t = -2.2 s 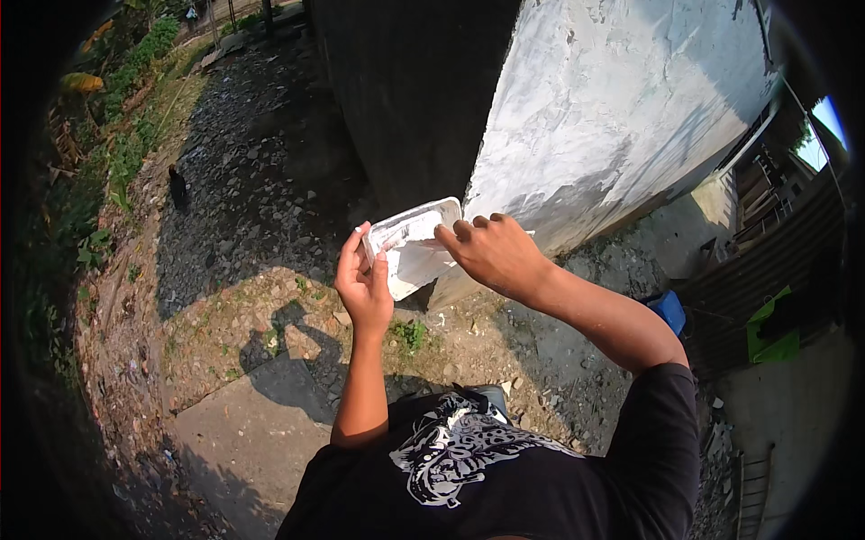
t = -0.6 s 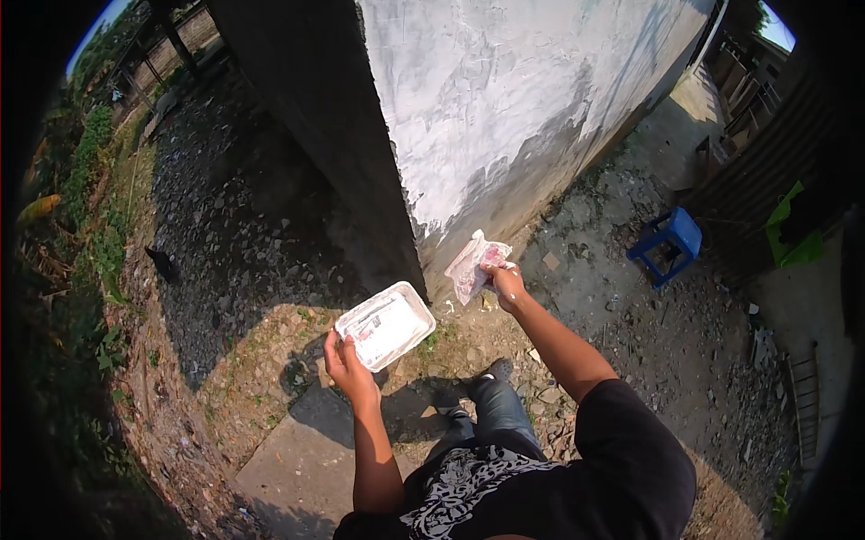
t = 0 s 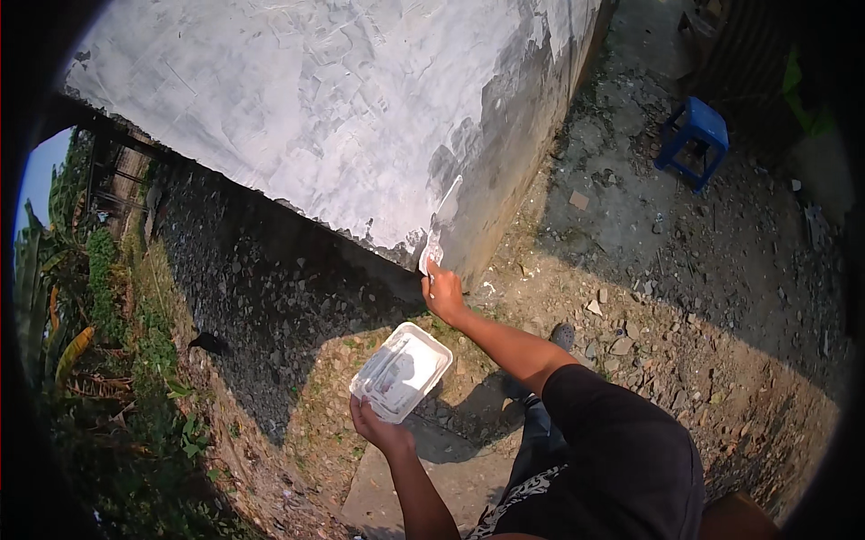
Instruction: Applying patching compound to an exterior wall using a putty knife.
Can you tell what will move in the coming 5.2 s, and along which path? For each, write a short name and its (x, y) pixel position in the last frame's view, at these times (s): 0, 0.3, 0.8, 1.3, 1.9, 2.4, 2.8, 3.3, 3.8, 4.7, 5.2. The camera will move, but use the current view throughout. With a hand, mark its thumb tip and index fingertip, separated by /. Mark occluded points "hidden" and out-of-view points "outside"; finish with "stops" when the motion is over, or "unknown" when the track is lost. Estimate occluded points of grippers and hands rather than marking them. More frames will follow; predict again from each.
white plastic tub of patching compound: (401, 373) (397, 368) (385, 377) (359, 402) (361, 390) (360, 392) (356, 392) (364, 399) (363, 402) (352, 401) (377, 347)
red plastic putty scraper coated in white: (435, 240) (472, 216) (431, 257) (417, 265) (438, 247) (441, 244) (440, 270) (413, 273) (401, 264) (423, 284) (419, 278)
left hand: (362, 400)/(357, 386) (356, 396)/(351, 384) (349, 405)/(349, 390) (327, 431)/(325, 418) (327, 417)/(325, 404) (325, 420)/(324, 405) (323, 423)/(322, 408) (333, 429)/(331, 416) (332, 432)/(329, 420) (326, 437)/(323, 420) (331, 383)/(326, 365)
right hand: (427, 274)/(429, 255) (475, 231)/(474, 224) (449, 277)/(437, 255) (414, 289)/(414, 266) (449, 265)/(446, 246) (441, 270)/(438, 250) (451, 285)/(447, 271) (432, 292)/(423, 271) (406, 291)/(401, 269) (436, 275)/(427, 261) (458, 291)/(425, 277)

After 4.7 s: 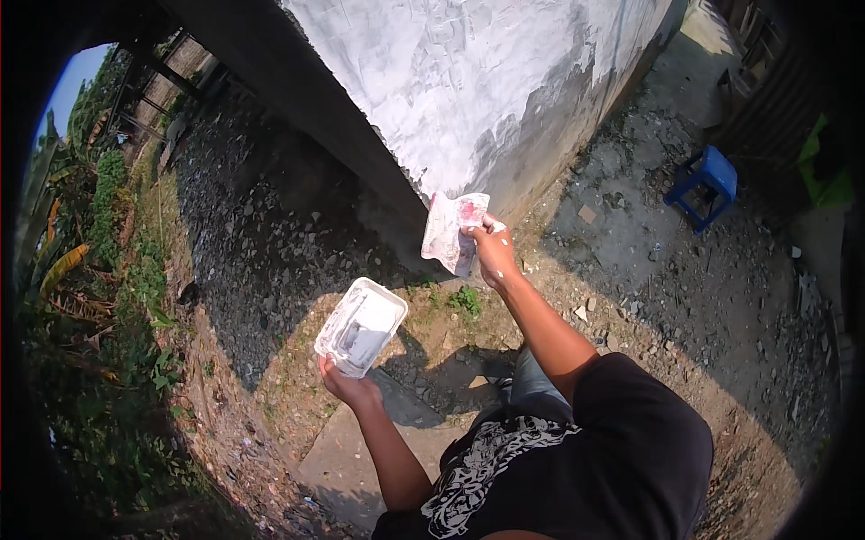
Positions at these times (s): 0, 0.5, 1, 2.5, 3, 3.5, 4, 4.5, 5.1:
white plastic tub of patching compound: (361, 327) (410, 268) (397, 266) (363, 289) (366, 285) (363, 289) (359, 302) (360, 307) (374, 301)
red plastic putty scraper coated in white: (454, 232) (478, 200) (450, 284) (469, 283) (466, 231) (446, 262) (444, 244) (401, 272) (412, 306)
left hand: (328, 355)/(328, 341) (360, 292)/(357, 278) (354, 285)/(363, 272) (316, 324)/(320, 304) (325, 319)/(324, 301) (322, 321)/(321, 301) (325, 327)/(308, 308) (330, 328)/(311, 310) (349, 312)/(331, 297)
right hand: (466, 227)/(461, 214) (503, 216)/(484, 199) (467, 314)/(438, 308) (480, 270)/(468, 253) (480, 246)/(484, 221) (459, 275)/(449, 261) (473, 235)/(444, 215) (411, 264)/(390, 250) (418, 310)/(389, 282)

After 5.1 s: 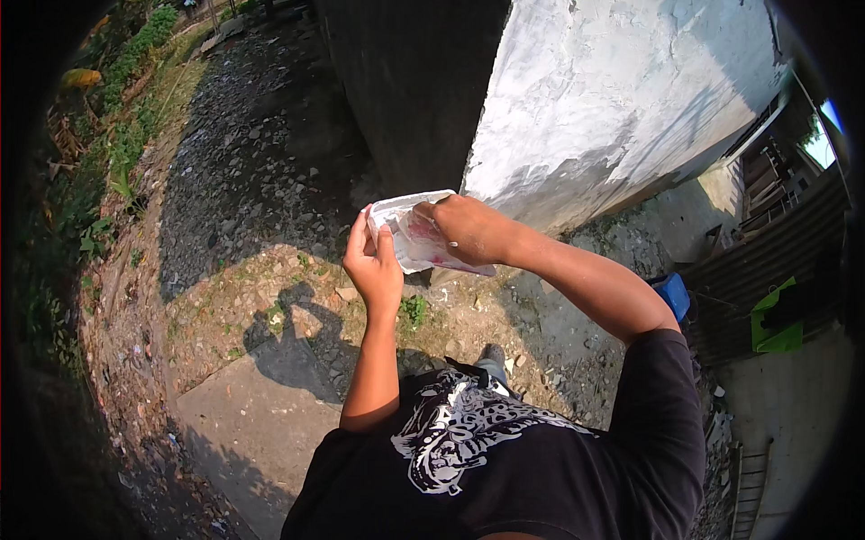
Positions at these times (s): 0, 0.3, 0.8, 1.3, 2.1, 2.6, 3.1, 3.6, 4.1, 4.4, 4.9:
white plastic tub of patching compound: (406, 228) (402, 230) (417, 239) (432, 299) (428, 315) (428, 313) (426, 313) (420, 319) (419, 323) (417, 330) (422, 336)
red plastic putty scraper coated in white: (439, 246) (443, 245) (502, 242) (494, 194) (471, 223) (486, 185) (489, 181) (484, 219) (474, 227) (482, 208) (481, 228)
left hand: (380, 226)/(368, 207) (385, 229)/(375, 215) (382, 253)/(368, 245) (406, 316)/(395, 310) (401, 329)/(395, 321) (400, 325)/(395, 316) (398, 325)/(393, 316) (394, 330)/(389, 321) (392, 337)/(386, 328) (392, 345)/(385, 336) (399, 350)/(393, 343)
right hand: (442, 251)/(432, 217) (449, 234)/(431, 209) (508, 234)/(495, 225) (501, 212)/(495, 198) (466, 238)/(461, 224) (480, 204)/(470, 188) (485, 201)/(475, 185) (482, 233)/(473, 219) (466, 240)/(460, 227) (475, 227)/(466, 211) (478, 241)/(470, 229)

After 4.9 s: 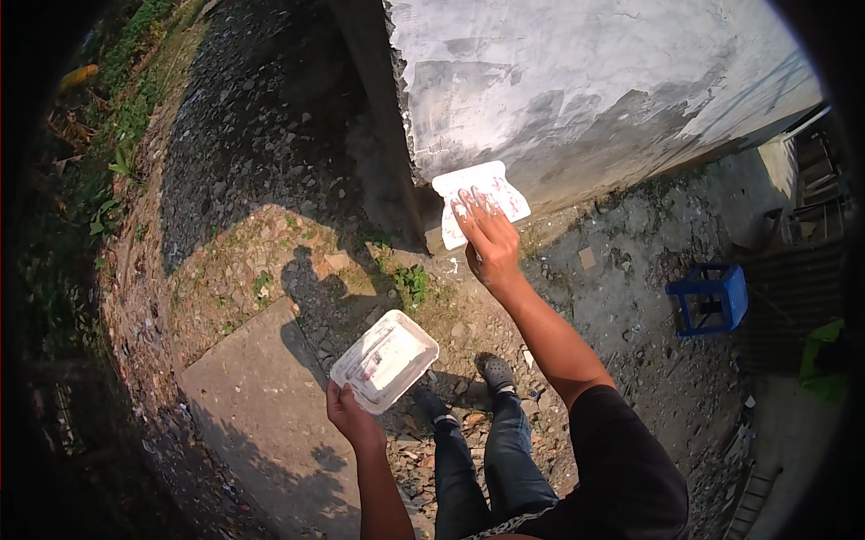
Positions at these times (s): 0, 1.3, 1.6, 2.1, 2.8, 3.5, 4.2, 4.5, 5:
white plastic tub of patching compound: (384, 362) (398, 382) (416, 372) (420, 372) (600, 363) (670, 309) (600, 269) (672, 355) (727, 412)
red plastic putty scraper coated in white: (478, 201) (497, 181) (477, 160) (482, 222) (755, 328) (742, 262) (721, 276) hidden (752, 288)
left hand: (346, 384)/(343, 369) (362, 412)/(355, 395) (382, 405)/(372, 389) (374, 419)/(361, 397) (449, 485)/(397, 395) (569, 439)/(467, 338) (443, 408)/(332, 299) outside/(295, 428) (676, 502)/(618, 478)
right hand: (473, 224)/(458, 204) (488, 216)/(472, 193) (462, 191)/(451, 173) (502, 230)/(487, 216) (750, 342)/(770, 326) (764, 256)/(757, 217) (732, 266)/(739, 230) unknown

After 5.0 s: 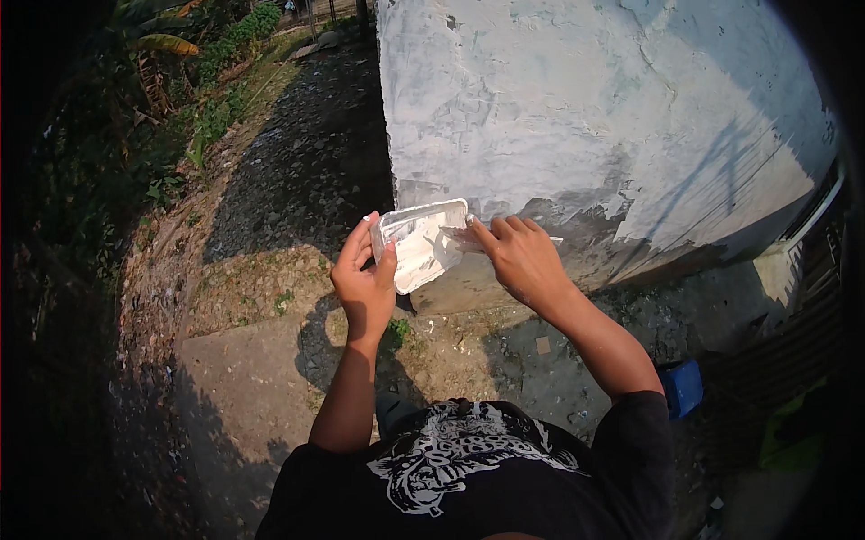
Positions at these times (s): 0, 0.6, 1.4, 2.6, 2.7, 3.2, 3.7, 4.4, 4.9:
white plastic tub of patching compound: (420, 244) (423, 257) (422, 262) (368, 253) (360, 255) (317, 250) (333, 207) (348, 229) (368, 236)
red plastic putty scraper coated in white: (466, 239) (451, 256) (441, 289) (466, 283) (467, 274) (464, 235) (490, 259) (500, 251) (449, 242)
left hand: (393, 243)/(374, 215) (398, 261)/(376, 232) (406, 264)/(383, 238) (333, 256)/(320, 244) (324, 257)/(313, 246) (289, 244)/(286, 237) (302, 198)/(307, 197) (316, 214)/(325, 215) (332, 222)/(339, 220)
right hand: (497, 246)/(479, 219) (469, 273)/(464, 235) (445, 280)/(437, 249) (476, 280)/(477, 280) (473, 271)/(474, 272) (449, 244)/(455, 245) (480, 262)/(484, 259) (490, 257)/(494, 252) (452, 257)/(455, 244)

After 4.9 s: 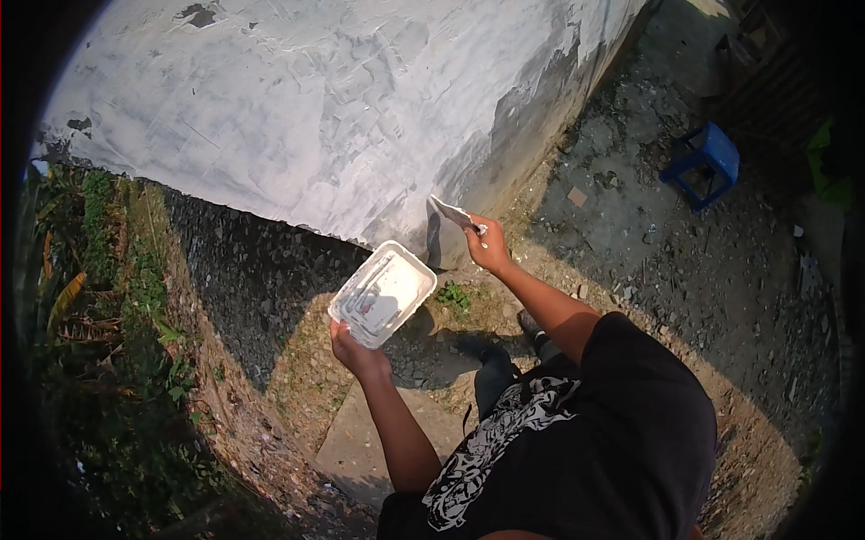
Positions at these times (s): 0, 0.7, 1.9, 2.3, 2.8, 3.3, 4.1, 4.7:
white plastic tub of patching compound: (383, 294) (392, 299) (452, 260) (460, 238) (460, 240) (450, 239) (449, 232) (442, 238)
red plastic putty scraper coated in white: (454, 215) (444, 226) (481, 158) (524, 138) (481, 174) (489, 142) (488, 158) (489, 163)
left hand: (342, 323)/(341, 308) (352, 331)/(348, 313) (409, 284)/(403, 270) (422, 263)/(415, 248) (423, 271)/(414, 255) (410, 269)/(401, 256) (410, 268)/(400, 255) (405, 275)/(395, 265)
right hand: (472, 228)/(462, 211) (462, 239)/(448, 223) (479, 172)/(482, 155) (524, 155)/(519, 145) (500, 185)/(485, 177) (495, 159)/(492, 138) (508, 166)/(492, 156) (506, 174)/(492, 159)

